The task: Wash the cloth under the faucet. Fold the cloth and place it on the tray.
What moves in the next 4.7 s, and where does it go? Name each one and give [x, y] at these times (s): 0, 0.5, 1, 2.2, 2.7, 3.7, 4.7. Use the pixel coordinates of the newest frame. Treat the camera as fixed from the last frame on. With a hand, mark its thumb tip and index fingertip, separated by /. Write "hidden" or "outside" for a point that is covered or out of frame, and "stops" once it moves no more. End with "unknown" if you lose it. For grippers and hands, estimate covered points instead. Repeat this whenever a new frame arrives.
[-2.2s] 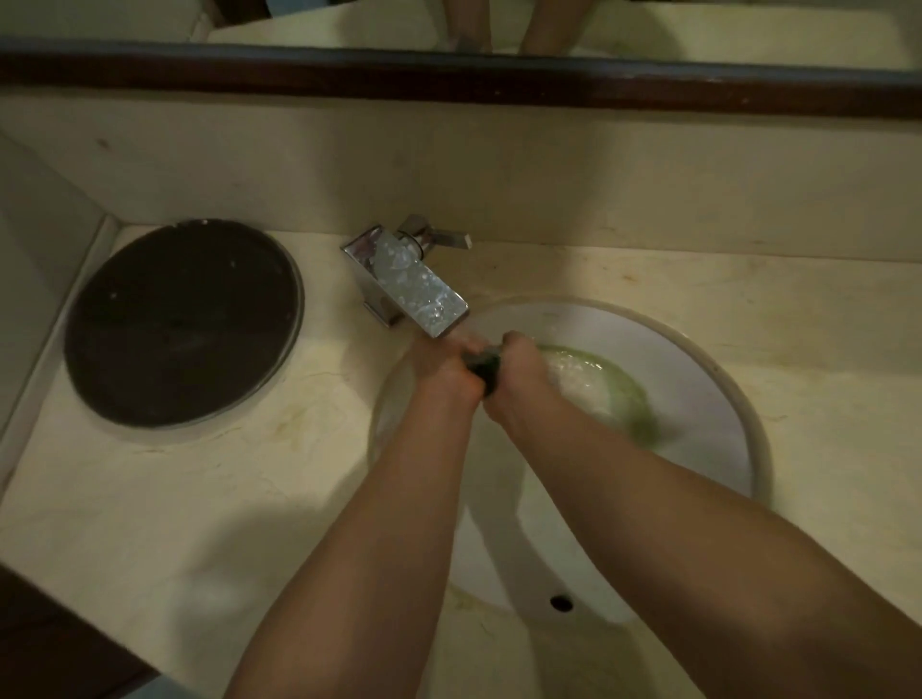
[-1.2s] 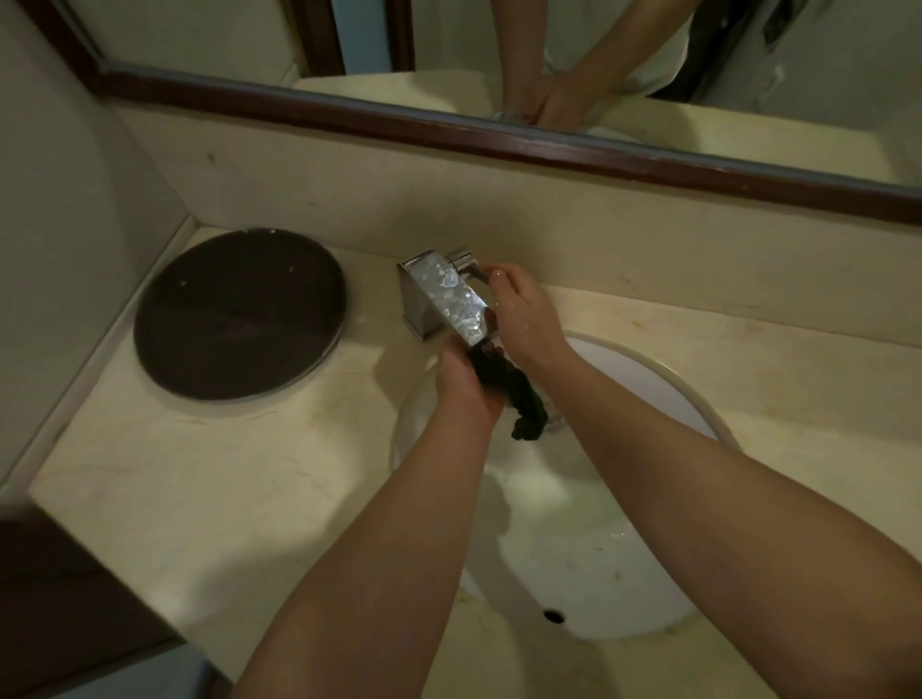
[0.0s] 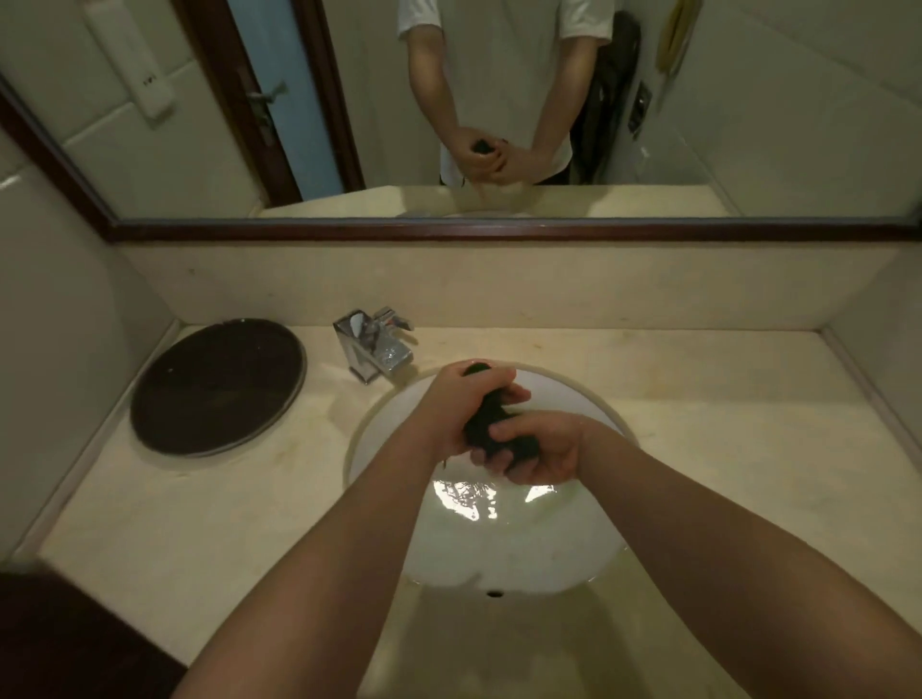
dark green cloth: [493, 424] [513, 428] [492, 439] [475, 424] [469, 389] [485, 392] [439, 407]
left hand: [510, 374]/[513, 385] [498, 368]/[490, 387] [491, 410]/[489, 420] [504, 339]/[472, 371] [452, 357]/[437, 362] [461, 382]/[471, 367] [430, 349]/[432, 324]
right hand: [484, 441]/[457, 450] [508, 451]/[517, 451] [524, 460]/[515, 443] [457, 459]/[493, 450] [494, 409]/[493, 412] [504, 365]/[494, 382] [411, 304]/[397, 326]

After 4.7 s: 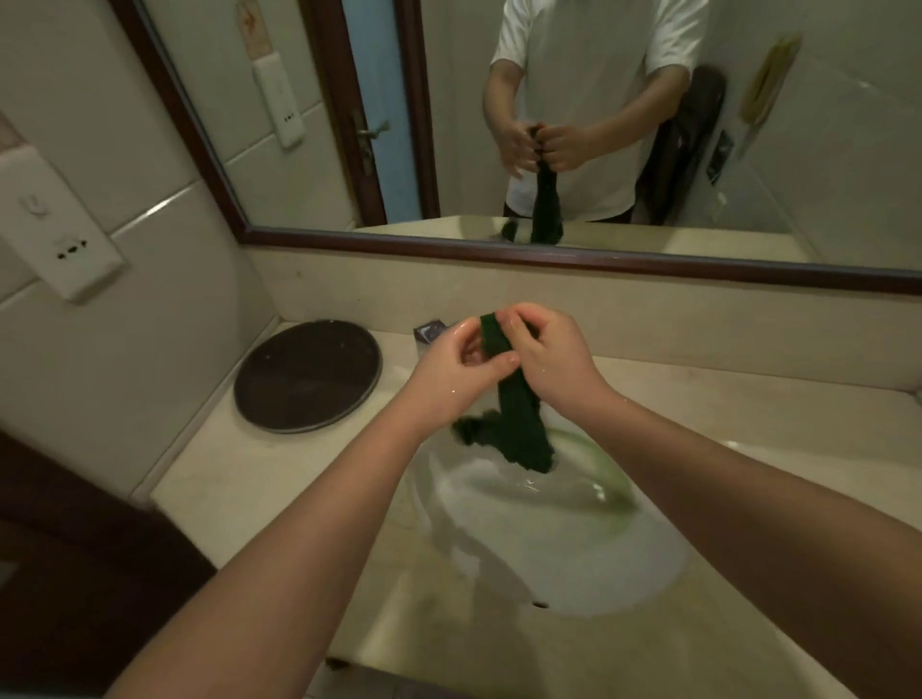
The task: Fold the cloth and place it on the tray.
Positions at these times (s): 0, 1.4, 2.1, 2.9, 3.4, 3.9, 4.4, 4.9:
dark green cloth: [514, 404] [288, 365] [278, 504] [322, 498] [320, 490] [316, 485] [329, 509] [312, 516]
left hand: [512, 351]/[515, 331] [174, 327]/[171, 321] [150, 547]/[155, 542] [244, 451]/[247, 446] [226, 455]/[227, 450] [397, 527]/[387, 514] [344, 548]/[361, 536] [238, 558]/[239, 553]
right hand: [500, 311]/[486, 328] [433, 230]/[414, 241] [397, 449]/[388, 460] [403, 440]/[417, 435] [389, 432]/[400, 437] [390, 433]/[405, 442] [405, 450]/[410, 457] [301, 443]/[312, 448]

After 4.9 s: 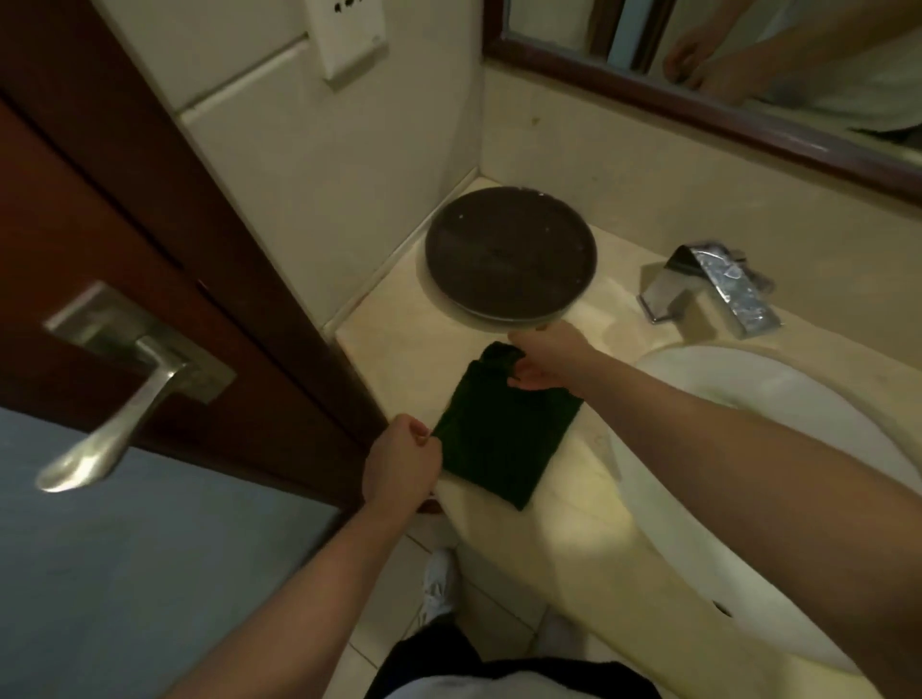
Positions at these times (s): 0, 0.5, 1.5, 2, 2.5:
dark green cloth: [507, 425] [512, 418] [521, 384] [523, 297] [524, 273]
left hand: [428, 439]/[425, 432] [469, 443]/[460, 448] [493, 404]/[485, 404] [486, 311]/[519, 324] [507, 267]/[482, 243]
right hand: [513, 342]/[516, 348] [505, 528]/[523, 492] [548, 402]/[577, 399] [540, 270]/[561, 233] [568, 261]/[583, 239]

